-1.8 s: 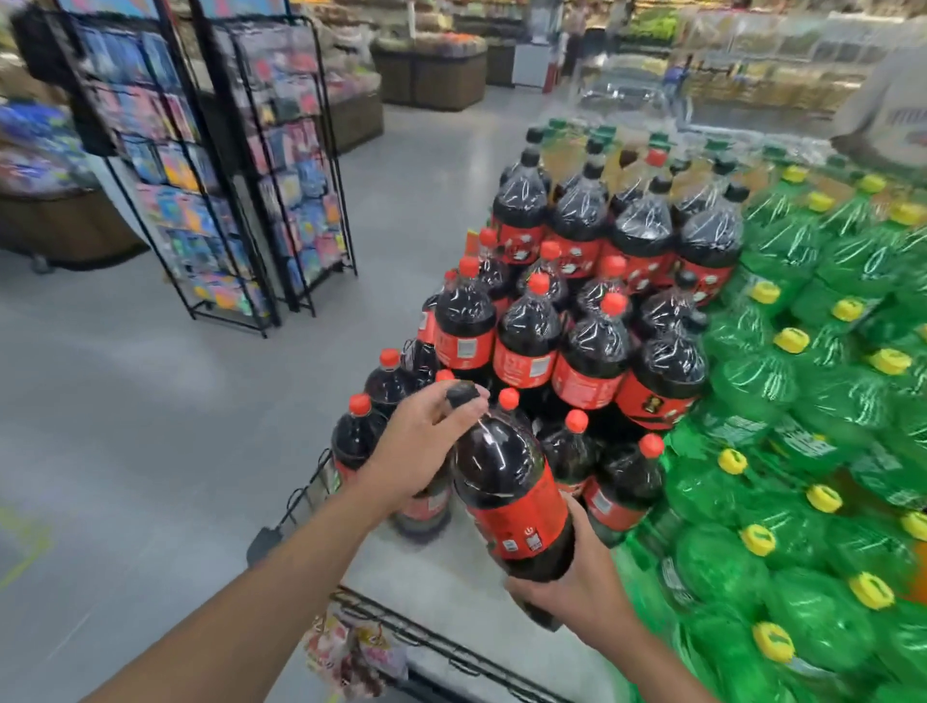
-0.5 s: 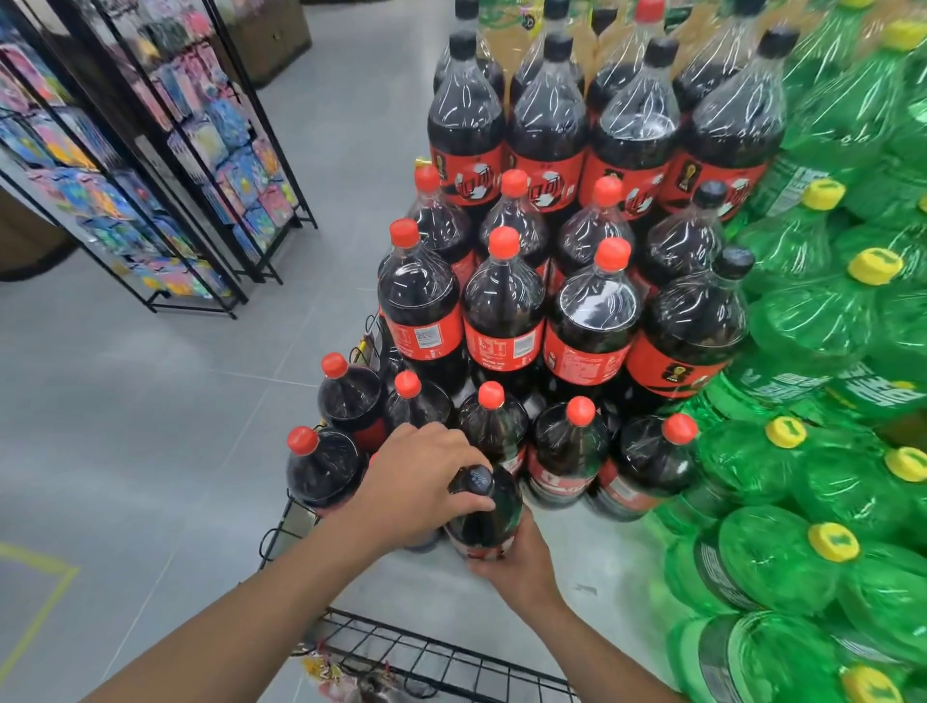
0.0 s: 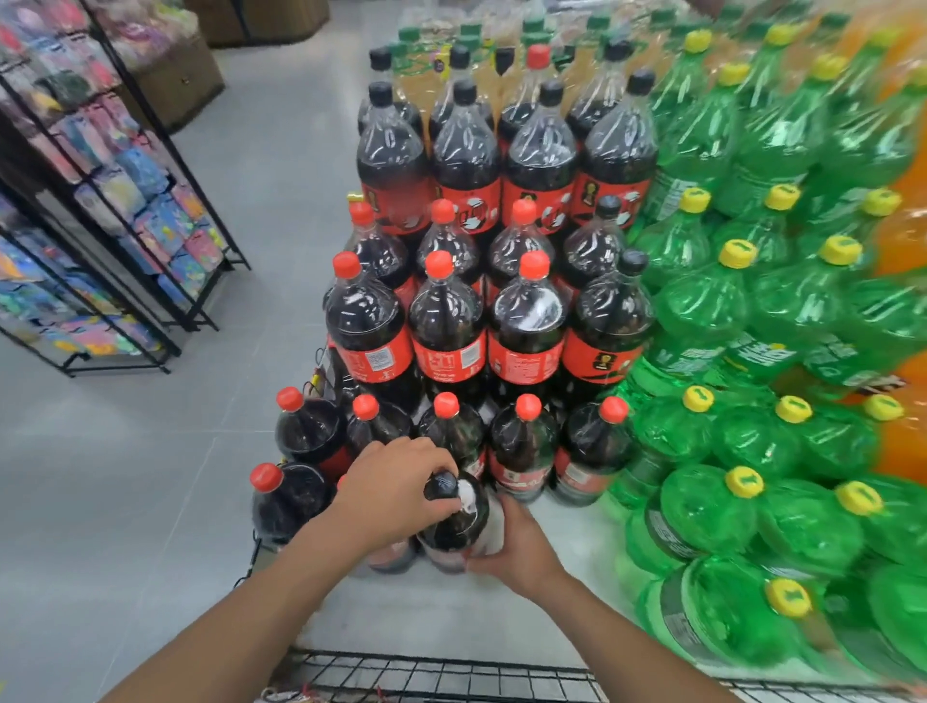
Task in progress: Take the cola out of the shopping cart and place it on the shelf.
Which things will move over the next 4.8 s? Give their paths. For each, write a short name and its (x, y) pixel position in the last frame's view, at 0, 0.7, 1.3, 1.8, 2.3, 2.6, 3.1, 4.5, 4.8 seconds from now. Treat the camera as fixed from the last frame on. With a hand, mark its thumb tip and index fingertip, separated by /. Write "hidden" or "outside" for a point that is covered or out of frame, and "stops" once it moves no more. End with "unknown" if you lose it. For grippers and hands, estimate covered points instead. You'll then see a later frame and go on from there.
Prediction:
cola bottle with black cap: (458, 522) (451, 502) stops
left hand: (464, 492)/(457, 468) (687, 678)/(693, 553) outside unknown
right hand: (456, 558)/(488, 490) outside/(898, 672) unknown

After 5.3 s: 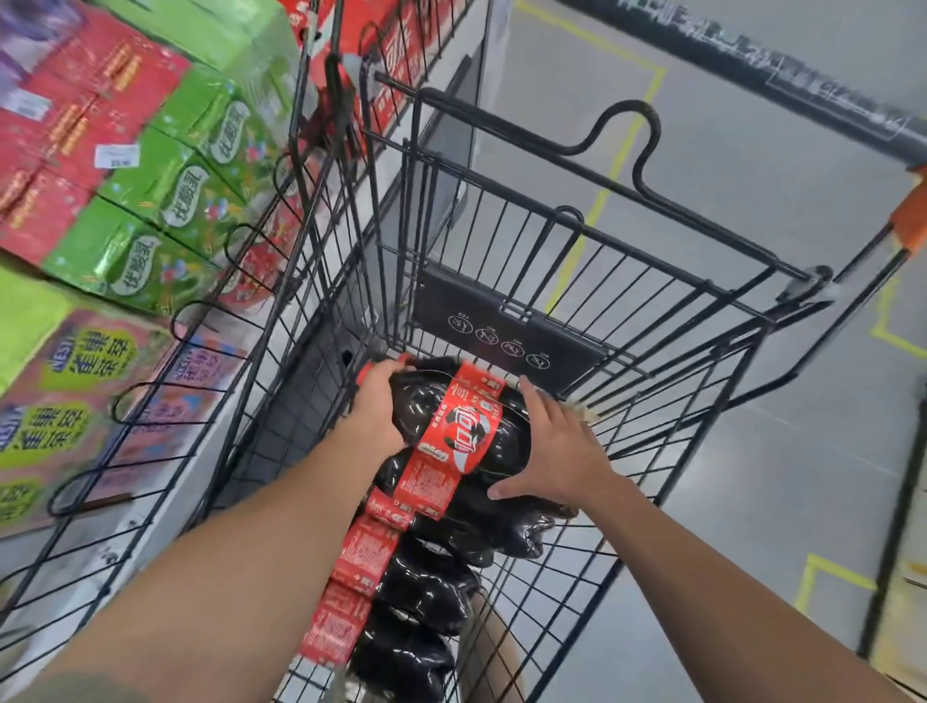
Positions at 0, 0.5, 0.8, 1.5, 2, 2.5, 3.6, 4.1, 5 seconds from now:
cola bottle with red cap: (458, 425) (450, 420) (436, 429) hidden hidden hidden hidden hidden hidden
left hand: (412, 364)/(424, 380) (399, 360)/(404, 362) (330, 347)/(346, 340) unknown
right hand: (485, 492)/(524, 372) (480, 510)/(505, 396) (463, 573)/(510, 397) unknown

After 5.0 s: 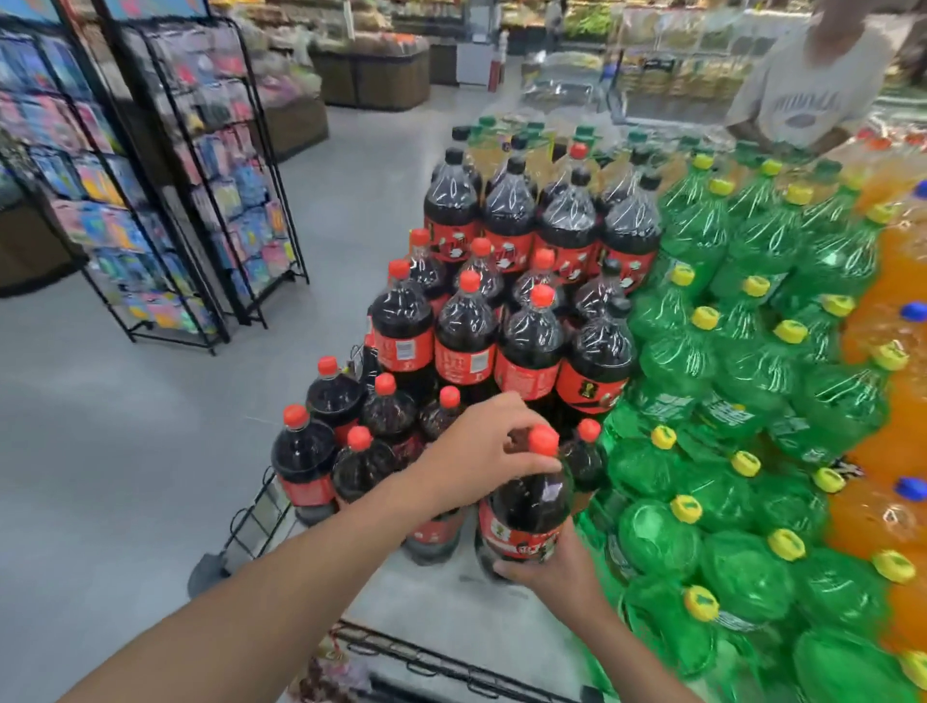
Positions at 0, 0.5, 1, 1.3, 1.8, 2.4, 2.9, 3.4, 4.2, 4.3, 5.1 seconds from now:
cola bottle with red cap: (523, 512) (509, 506) (505, 513) (505, 513) (504, 512) (489, 526) (489, 526) hidden hidden hidden hidden
left hand: (562, 464)/(552, 447) (537, 475)/(524, 455) (530, 482)/(519, 464) (528, 483)/(519, 464) (528, 481)/(519, 463) (519, 496)/(534, 450) outside unknown
right hand: (496, 576)/(530, 509) (476, 552)/(513, 509) (476, 559)/(512, 522) (475, 559)/(513, 521) (474, 559)/(512, 523) (527, 551)/(587, 498) outside unknown

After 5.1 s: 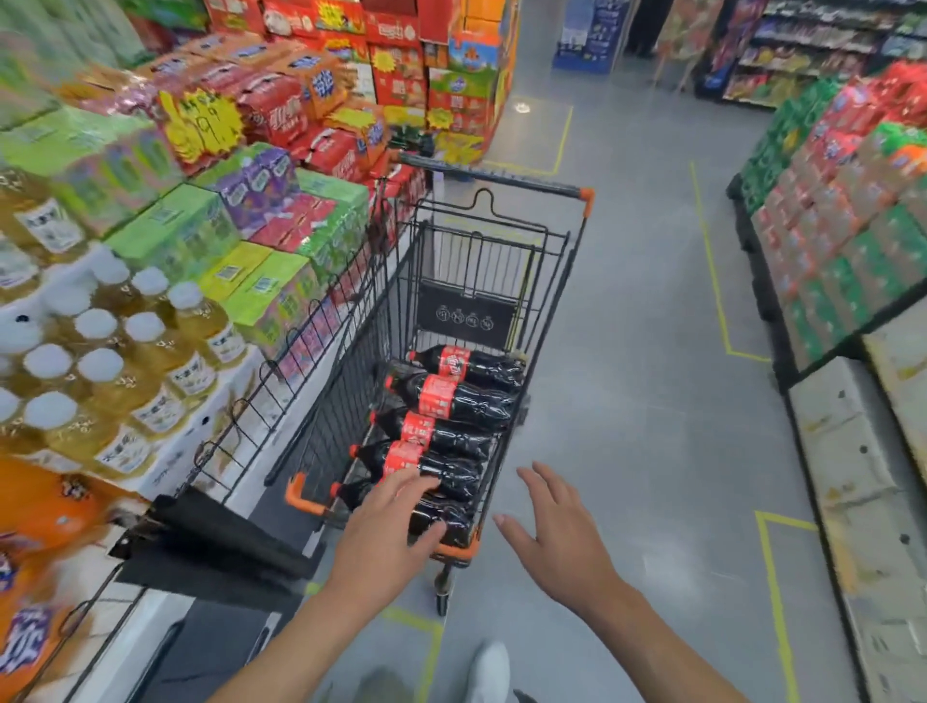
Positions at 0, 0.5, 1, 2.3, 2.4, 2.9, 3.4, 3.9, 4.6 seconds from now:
cola bottle with red cap: (449, 400) (449, 400) (449, 400) (440, 389) (441, 388) (435, 343) (398, 243) (288, 263) outside
left hand: (441, 520)/(435, 475) (396, 435)/(389, 412) (408, 377)/(395, 377) (404, 357)/(398, 383) (403, 348)/(401, 377) (395, 309)/(395, 319) (334, 198)/(343, 212) (144, 217)/(165, 244) outside
right hand: (499, 507)/(521, 465) (450, 411)/(464, 385) (449, 376)/(459, 356) (459, 408)/(462, 362) (459, 406)/(467, 364) (449, 374)/(461, 337) (420, 287)/(433, 232) (342, 315)/(317, 233) outside

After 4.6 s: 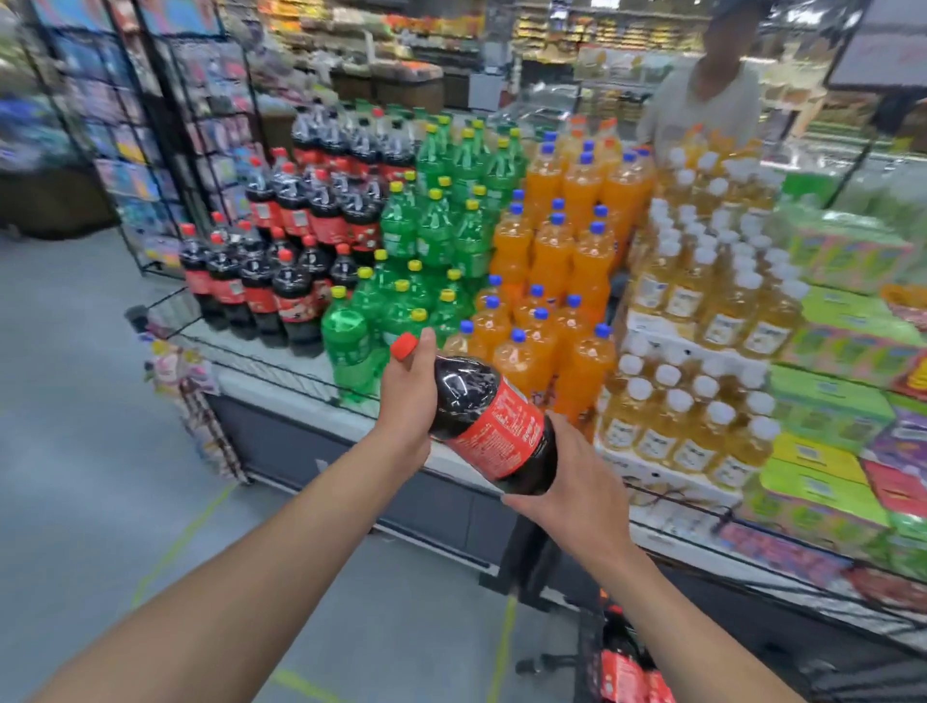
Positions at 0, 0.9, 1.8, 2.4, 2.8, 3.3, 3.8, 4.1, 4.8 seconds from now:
cola bottle with red cap: (488, 423) (205, 357) (234, 266) (306, 289) (321, 292) (324, 297) (319, 291) (283, 264) (227, 247)
left hand: (431, 330)/(446, 355) (148, 296)/(168, 309) (228, 222)/(224, 212) (306, 265)/(308, 257) (323, 272)/(325, 265) (325, 275)/(324, 269) (319, 271)/(328, 263) (294, 258)/(311, 244) (238, 293)/(278, 293)
right hand: (495, 497)/(541, 408) (217, 419)/(252, 345) (226, 310)/(260, 285) (286, 314)/(304, 320) (304, 316)/(315, 307) (308, 320)/(319, 317) (305, 308)/(312, 309) (275, 277)/(288, 289) (236, 320)/(296, 340)

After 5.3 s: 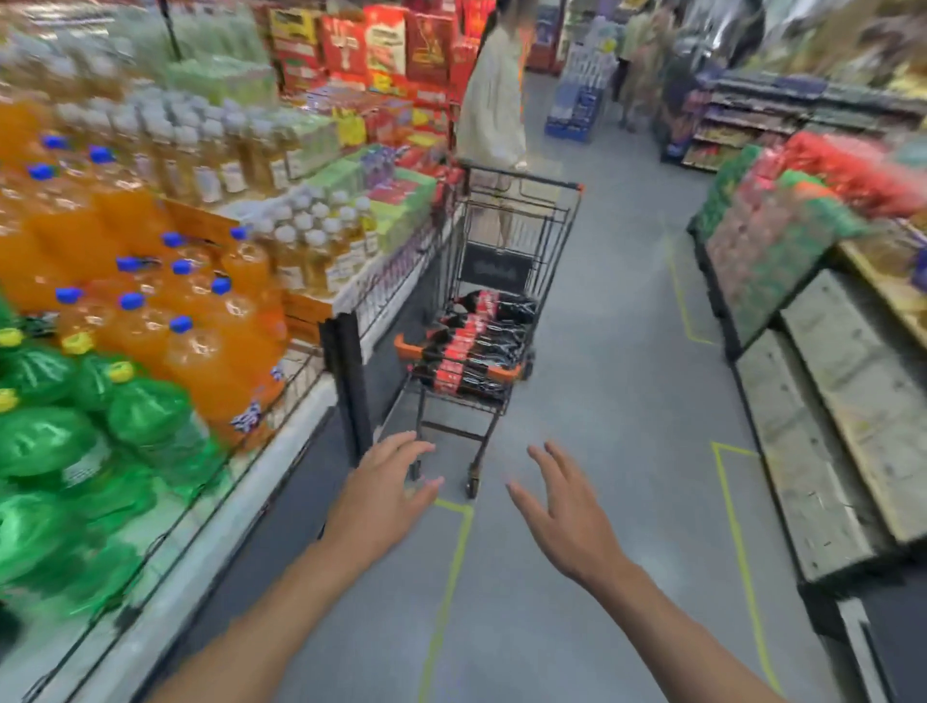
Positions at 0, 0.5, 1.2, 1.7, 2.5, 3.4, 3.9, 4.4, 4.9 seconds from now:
cola bottle with red cap: (458, 380) (458, 380) (458, 380) (458, 380) (459, 376) (460, 387) (458, 372) (457, 314) (479, 226)
left hand: (443, 482)/(433, 451) (494, 420)/(487, 399) (473, 311)/(468, 303) (461, 311)/(445, 315) (433, 342)/(430, 352) (438, 341)/(435, 359) (444, 325)/(441, 330) (443, 268)/(444, 265) (460, 187)/(465, 184)
right hand: (513, 479)/(530, 441) (568, 418)/(577, 398) (517, 310)/(522, 309) (499, 306)/(498, 304) (477, 348)/(477, 345) (479, 368)/(473, 360) (475, 365)/(474, 353) (477, 317)/(470, 300) (499, 231)/(487, 210)

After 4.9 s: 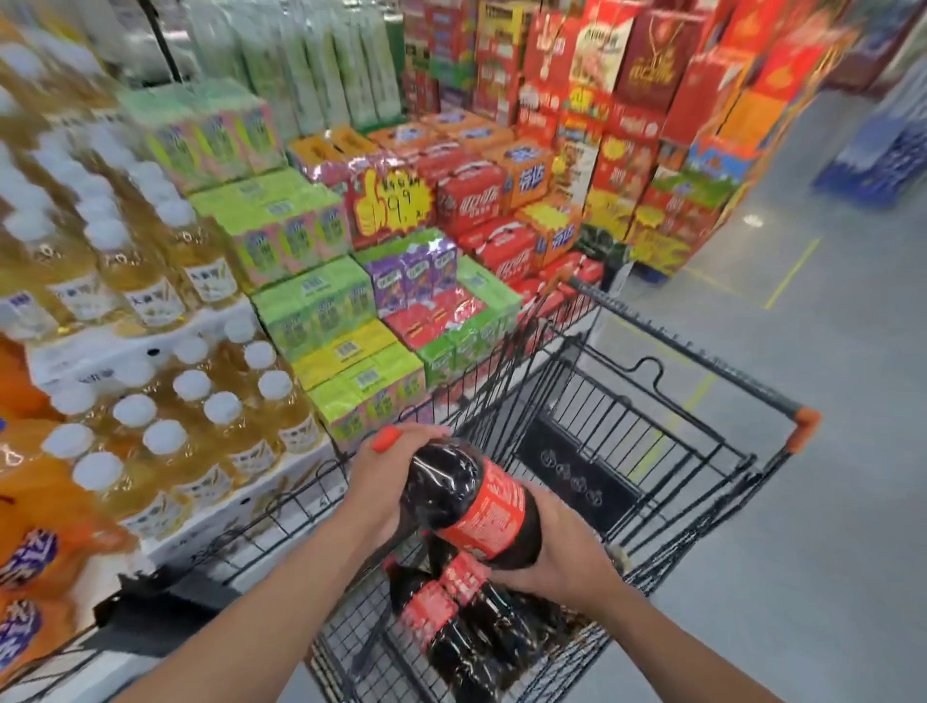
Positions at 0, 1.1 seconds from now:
cola bottle with red cap: (472, 503) outside
left hand: (439, 432)/(445, 435) outside
right hand: (481, 573)/(502, 480) outside

